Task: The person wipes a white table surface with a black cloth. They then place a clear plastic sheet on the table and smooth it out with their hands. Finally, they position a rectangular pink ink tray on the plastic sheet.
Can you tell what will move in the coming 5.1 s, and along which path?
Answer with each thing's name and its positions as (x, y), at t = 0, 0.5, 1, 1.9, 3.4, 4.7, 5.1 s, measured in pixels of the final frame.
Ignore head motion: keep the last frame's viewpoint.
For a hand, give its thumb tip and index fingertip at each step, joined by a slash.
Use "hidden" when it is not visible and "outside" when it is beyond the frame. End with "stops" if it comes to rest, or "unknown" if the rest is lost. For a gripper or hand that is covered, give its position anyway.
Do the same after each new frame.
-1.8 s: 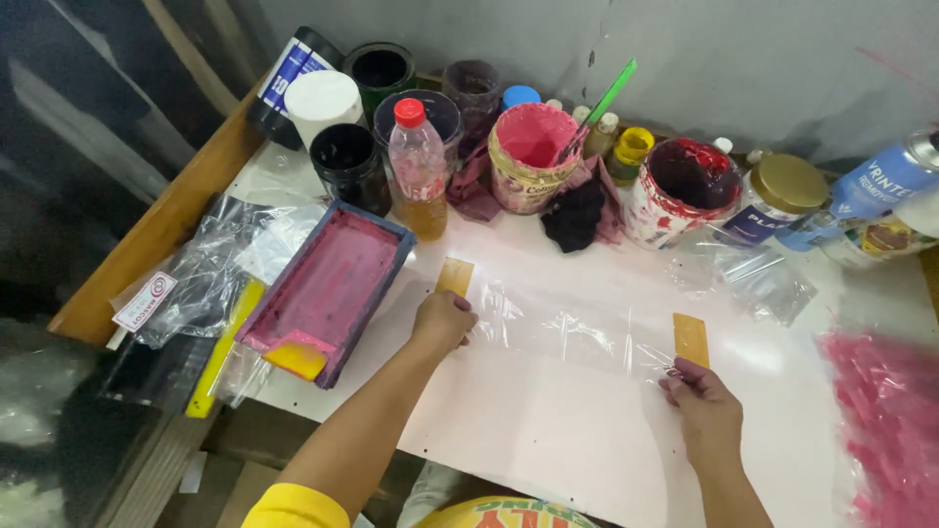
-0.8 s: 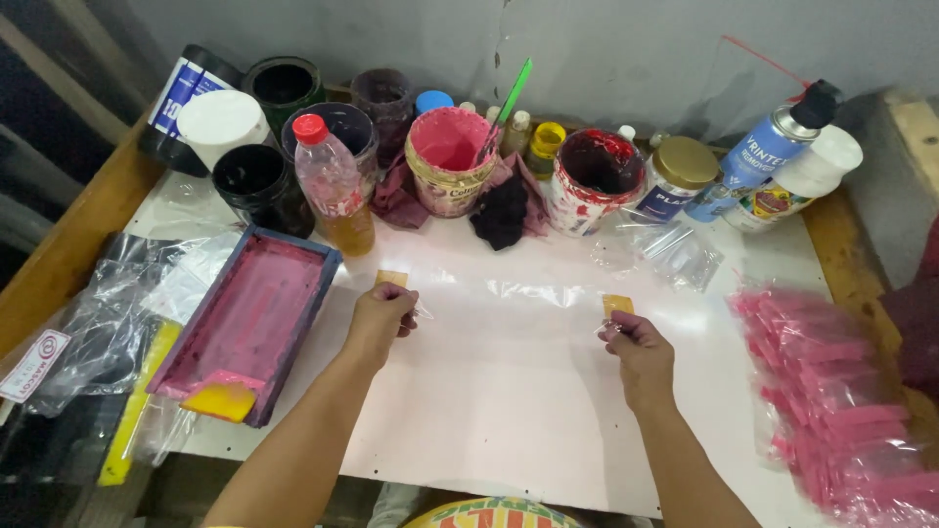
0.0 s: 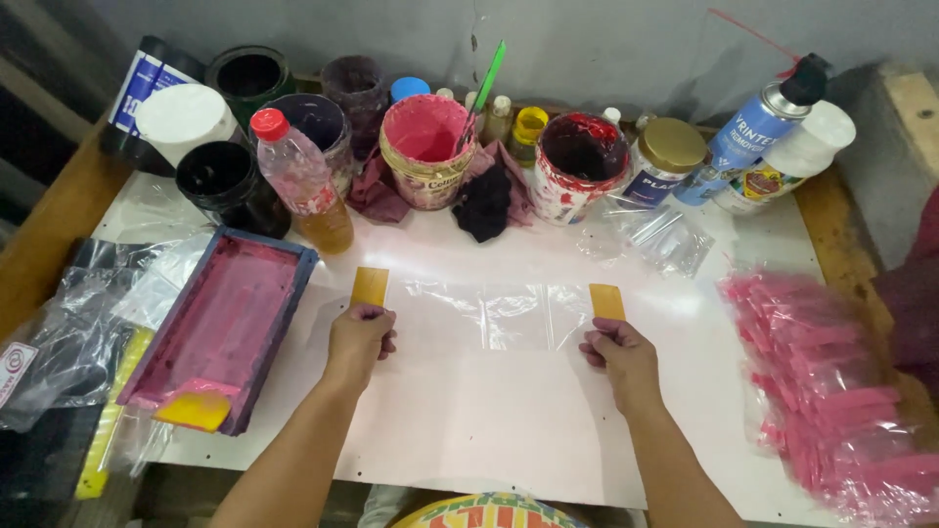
left hand: (392, 316)/(389, 317) (395, 317)/(389, 316) (391, 316)/(386, 312) (391, 315)/(385, 312) (386, 320)/(385, 312) (396, 293)/(394, 296) (393, 294)/(389, 297)
right hand: (593, 337)/(595, 324) (595, 354)/(593, 342) (598, 353)/(598, 338) (600, 357)/(598, 341) (613, 359)/(616, 349) (613, 359)/(612, 342) (611, 357)/(611, 341)

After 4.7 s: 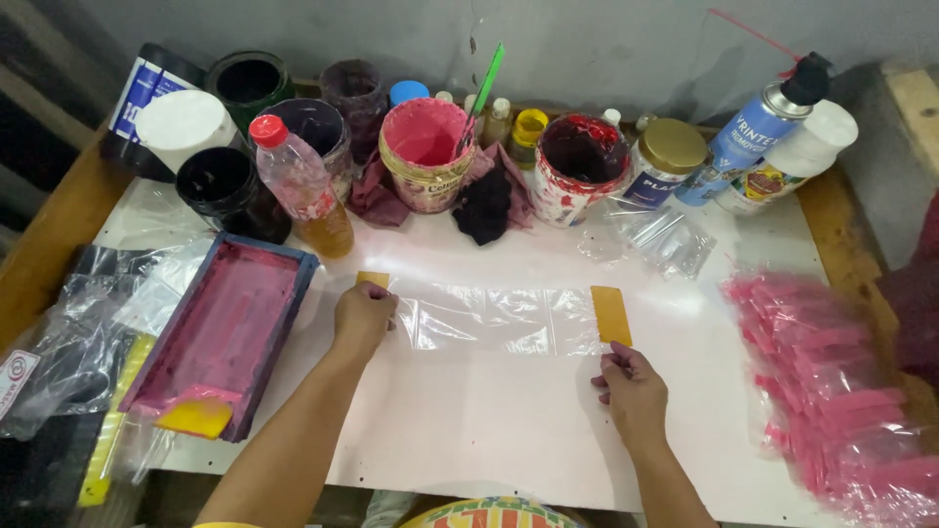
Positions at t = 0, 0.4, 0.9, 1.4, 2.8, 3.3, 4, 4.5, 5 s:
left hand: (393, 297)/(391, 300) (391, 298)/(387, 302) (391, 298)/(389, 299) (390, 303)/(387, 301) (464, 358)/(431, 308) (409, 318)/(391, 290) (398, 299)/(398, 289) (411, 317)/(399, 323) (385, 329)/(379, 322)
right hand: (611, 362)/(610, 345) (609, 360)/(609, 345) (614, 352)/(617, 338) (560, 333)/(580, 303) stops

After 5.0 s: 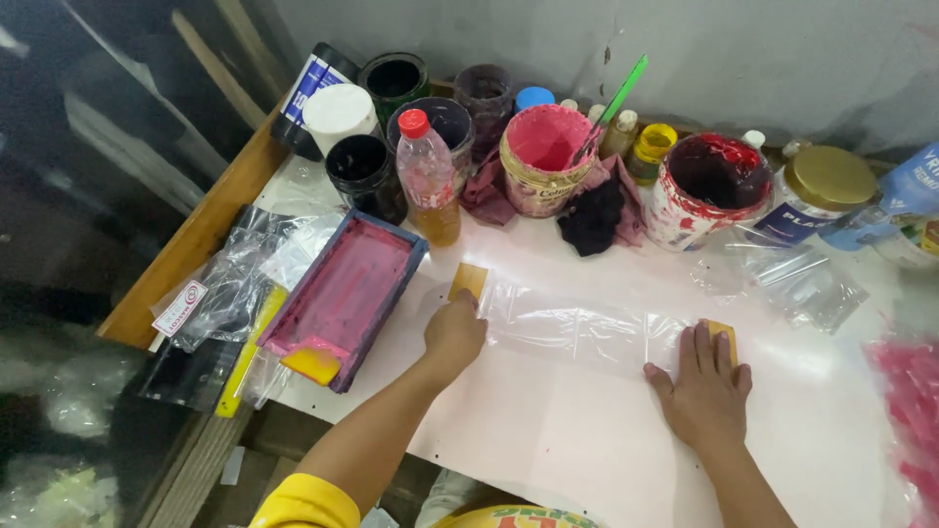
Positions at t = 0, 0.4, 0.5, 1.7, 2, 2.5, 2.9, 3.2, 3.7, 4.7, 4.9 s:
left hand: (476, 320)/(471, 312) (552, 354)/(531, 314) (570, 375)/(539, 328) (542, 345)/(503, 293) (529, 332)/(496, 294) (570, 338)/(547, 299) (640, 386)/(633, 343) (635, 353)/(613, 312) (650, 379)/(641, 334) (651, 384)/(643, 333) (653, 386)/(644, 335)
right hand: (653, 363)/(689, 332) (652, 362)/(690, 330) (653, 362)/(690, 330) (655, 364)/(693, 332) (652, 361)/(686, 336) (649, 363)/(683, 336) (647, 359)/(682, 333) (651, 361)/(684, 336) (658, 359)/(695, 335) (664, 414)/(708, 375) (661, 411)/(688, 376)

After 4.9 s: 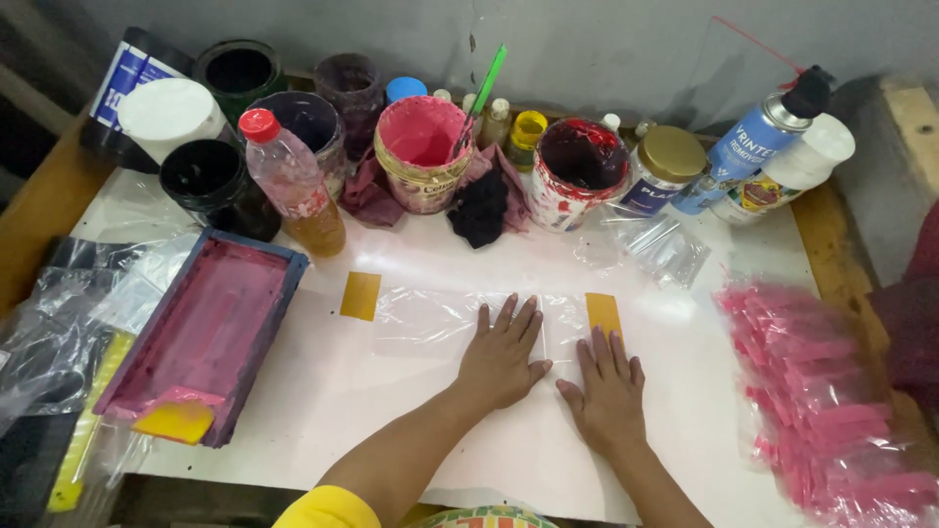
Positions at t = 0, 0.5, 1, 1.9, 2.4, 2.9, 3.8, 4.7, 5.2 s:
left hand: (551, 362)/(539, 313) (555, 362)/(540, 312) (522, 358)/(502, 310) (526, 333)/(511, 290) (564, 387)/(561, 335) (464, 362)/(411, 320) (573, 401)/(562, 341) (536, 378)/(510, 323) (463, 329)/(435, 288)
right hand: (562, 382)/(581, 344) (573, 357)/(584, 329) (578, 353)/(582, 327) (579, 355)/(583, 328) (579, 355)/(582, 326) (578, 355)/(580, 327) (576, 359)/(579, 325) (562, 330)/(570, 303) (565, 331)/(572, 308)

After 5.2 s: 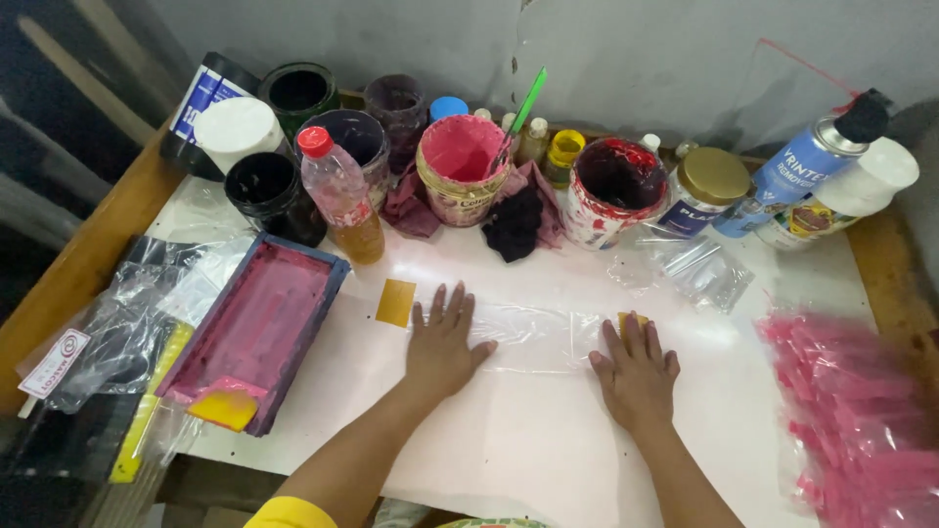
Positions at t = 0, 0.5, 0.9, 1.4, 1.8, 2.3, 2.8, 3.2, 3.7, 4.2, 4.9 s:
clear plastic sheet: (515, 336) (509, 341) (504, 344) (499, 355) (498, 345) stops
left hand: (496, 341)/(470, 299) (476, 365)/(459, 318) (471, 374)/(440, 326) (480, 400)/(468, 345) (486, 405)/(465, 349) (437, 398)/(415, 355) (405, 399)/(425, 374) (412, 391)/(423, 374) (432, 389)/(425, 386) (430, 389)/(425, 385) (403, 378)/(399, 361)
right hand: (598, 349)/(606, 326) (587, 365)/(601, 327) (581, 424)/(603, 381) (570, 432)/(584, 386) (539, 439)/(543, 391) (647, 445)/(674, 407) (731, 433)/(719, 420) (710, 432)/(703, 414) (690, 425)/(696, 410) (682, 426)/(689, 415) (666, 429)/(678, 404)

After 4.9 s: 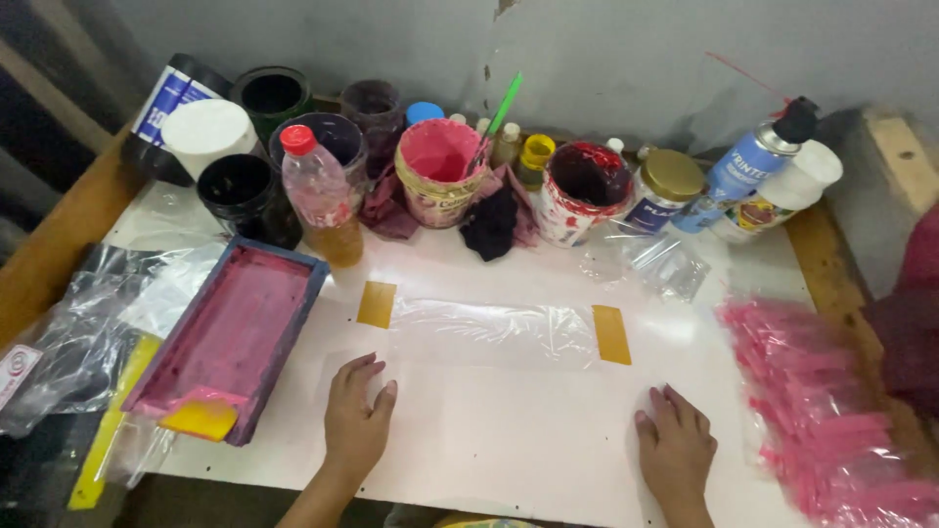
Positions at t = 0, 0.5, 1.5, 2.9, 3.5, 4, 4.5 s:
rectangular pink ink tray with yellow squeegee: (229, 337) (229, 337) (229, 337) (258, 340) (524, 362) (560, 347) (559, 352)
left hand: (391, 383)/(385, 366) (385, 387)/(391, 381) (138, 338)/(135, 340) (167, 349)/(182, 357) (473, 390)/(477, 376) (521, 368)/(516, 362) (517, 378)/(511, 360)
right hand: (644, 418)/(653, 393) (646, 415)/(658, 390) (508, 418)/(499, 393) (296, 415)/(301, 366) (579, 412)/(574, 385) (616, 381)/(603, 363) (623, 398)/(605, 376)

